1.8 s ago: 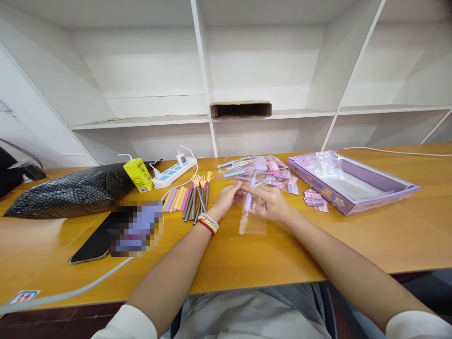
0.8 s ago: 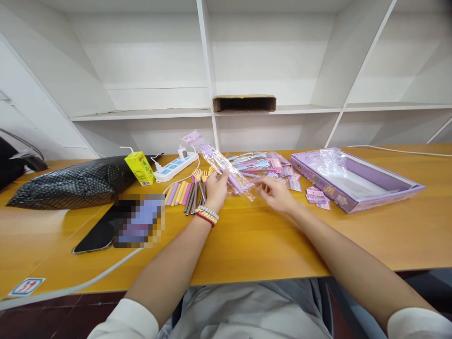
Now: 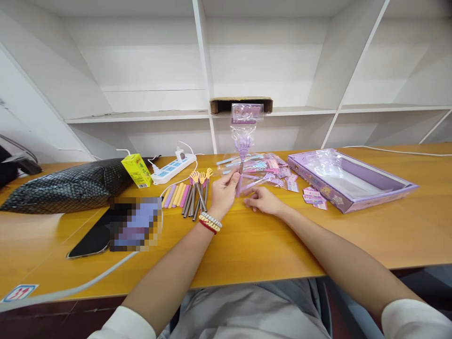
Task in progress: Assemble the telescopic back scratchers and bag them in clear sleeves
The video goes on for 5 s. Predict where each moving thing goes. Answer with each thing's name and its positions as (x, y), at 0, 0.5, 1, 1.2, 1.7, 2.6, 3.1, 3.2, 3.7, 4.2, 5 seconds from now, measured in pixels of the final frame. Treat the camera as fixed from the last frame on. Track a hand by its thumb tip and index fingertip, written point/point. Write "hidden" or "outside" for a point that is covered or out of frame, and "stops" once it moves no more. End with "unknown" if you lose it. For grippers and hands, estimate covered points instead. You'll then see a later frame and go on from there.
purple telescopic back scratcher: (242, 165) (226, 171) (227, 170) (228, 173) (235, 184) (281, 153) (260, 171) (260, 170) (275, 160) hidden hidden
clear plastic sleeve: (243, 149) (218, 160) (216, 158) (214, 163) (216, 175) (224, 175) (249, 233) (250, 234) (251, 243) (228, 252) (247, 243)
small purple label card: (245, 113) (198, 131) (194, 131) (189, 136) (185, 157) (224, 180) (244, 191) (248, 193) (243, 188) (253, 191) (248, 192)
left hand: (238, 175)/(240, 170) (224, 168)/(228, 170) (224, 168)/(226, 166) (217, 167)/(219, 167) (210, 165)/(217, 168) (198, 165)/(206, 165) (254, 201)/(257, 196) (256, 204)/(260, 198) (247, 184)/(250, 193) (253, 203)/(253, 204) (251, 199)/(250, 204)
right hand: (245, 203)/(243, 198) (243, 203)/(245, 189) (246, 196)/(247, 195) (248, 199)/(250, 199) (254, 200)/(255, 201) (281, 174)/(281, 177) (251, 189)/(254, 195) (252, 187)/(257, 193) (254, 187)/(264, 191) (259, 191)/(264, 198) (253, 203)/(251, 184)

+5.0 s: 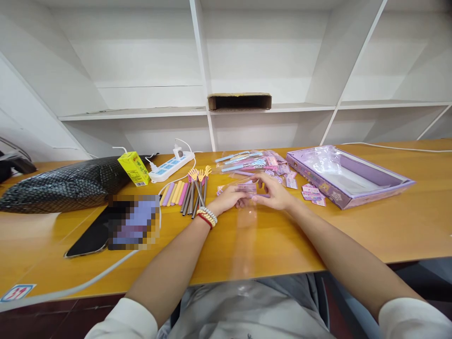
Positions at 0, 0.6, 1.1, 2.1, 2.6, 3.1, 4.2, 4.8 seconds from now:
clear plastic sleeve: (246, 240) (250, 254) (249, 253) (258, 254) (259, 254) (259, 252) (245, 244) (301, 160)
small purple label card: (246, 189) (248, 193) (249, 194) (311, 183) (312, 180) (311, 187) hidden hidden
left hand: (249, 196)/(249, 202) (250, 203)/(245, 206) (252, 204)/(241, 206) (253, 201)/(247, 208) (252, 201)/(248, 208) (252, 201)/(246, 208) (248, 186)/(245, 195) (235, 176)/(233, 177)
right hand: (252, 200)/(250, 181) (256, 187)/(255, 182) (255, 191)/(253, 192) (311, 179)/(313, 181) (314, 174)/(319, 173) (313, 181)/(318, 179) (250, 191)/(250, 188) (291, 153)/(297, 146)

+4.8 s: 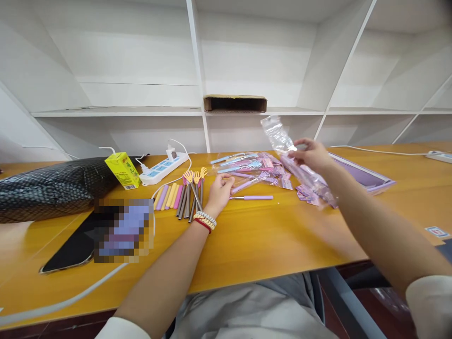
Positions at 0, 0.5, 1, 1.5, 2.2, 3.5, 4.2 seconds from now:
purple telescopic back scratcher: (242, 198) (242, 198) (242, 198) (242, 198) (248, 187) (250, 196) (251, 198)
clear plastic sleeve: (298, 162) (325, 168) (324, 166) (321, 163) stops
left hand: (233, 178)/(231, 178) (244, 196)/(244, 196) (237, 199)/(244, 195) (233, 199)/(238, 201) (244, 187)/(245, 199) (252, 206)/(242, 213) (238, 196)/(239, 192)
right hand: (287, 155)/(293, 148) (326, 171)/(331, 165) (298, 157)/(304, 155) (243, 198)/(247, 197) (245, 185)/(247, 193) (250, 188)/(251, 190) (248, 197)/(250, 200)

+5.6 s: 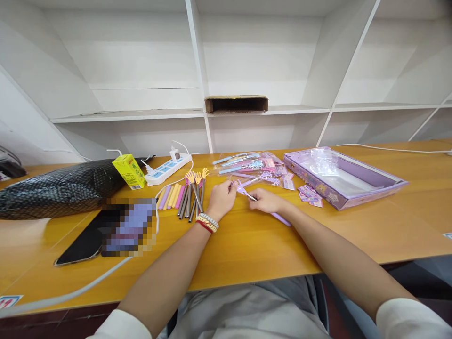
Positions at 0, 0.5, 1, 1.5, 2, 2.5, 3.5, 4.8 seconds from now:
left hand: (237, 183)/(234, 194) (239, 183)/(234, 194) (239, 184)/(232, 196) (237, 183)/(231, 193) (237, 184)/(232, 193) (238, 184)/(233, 194) (229, 179)/(225, 188) (236, 182)/(230, 191)

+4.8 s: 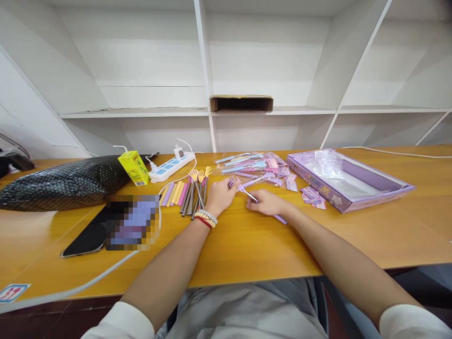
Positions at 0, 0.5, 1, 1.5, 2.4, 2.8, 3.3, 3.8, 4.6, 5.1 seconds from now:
purple telescopic back scratcher: (257, 201) (258, 201) (265, 184) (266, 183) (253, 186) (252, 185) (252, 184) (253, 184) (257, 181) (278, 169)
left hand: (239, 182)/(233, 190) (240, 183)/(233, 190) (238, 182)/(234, 180) (234, 189)/(235, 186) (250, 192)/(253, 189) (250, 190)/(252, 187) (249, 190)/(253, 188) (252, 190)/(253, 189) (254, 187)/(252, 191) (238, 186)/(226, 193)
right hand: (249, 207)/(250, 207) (250, 207)/(250, 207) (259, 177)/(259, 187) (261, 178)/(262, 179) (256, 180)/(255, 185) (257, 178)/(258, 187) (256, 180)/(257, 187) (259, 175)/(262, 184) (270, 167)/(268, 174) (339, 142)/(330, 151)

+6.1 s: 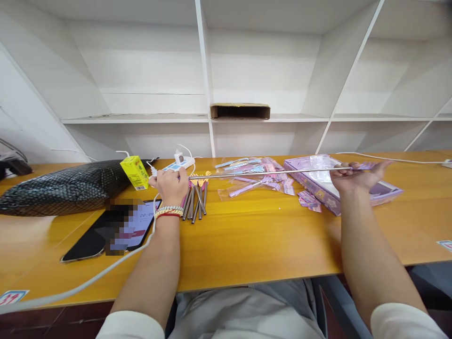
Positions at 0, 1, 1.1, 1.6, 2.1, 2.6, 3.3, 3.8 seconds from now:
purple telescopic back scratcher: (265, 173) (258, 174) (252, 174) (246, 183) (246, 174) (265, 170) (248, 183) (245, 174)
left hand: (181, 170)/(183, 181) (214, 172)/(208, 185) (220, 173)/(214, 185) (233, 182)/(230, 189) (216, 180)/(212, 184) (176, 175)/(177, 181) (229, 187)/(226, 188) (215, 182)/(212, 186)
right hand: (392, 165)/(358, 168) (326, 152)/(315, 168) (298, 157)/(293, 173) (260, 173)/(260, 187) (283, 161)/(281, 174) (374, 159)/(364, 164) (266, 170)/(265, 172) (288, 159)/(286, 162)

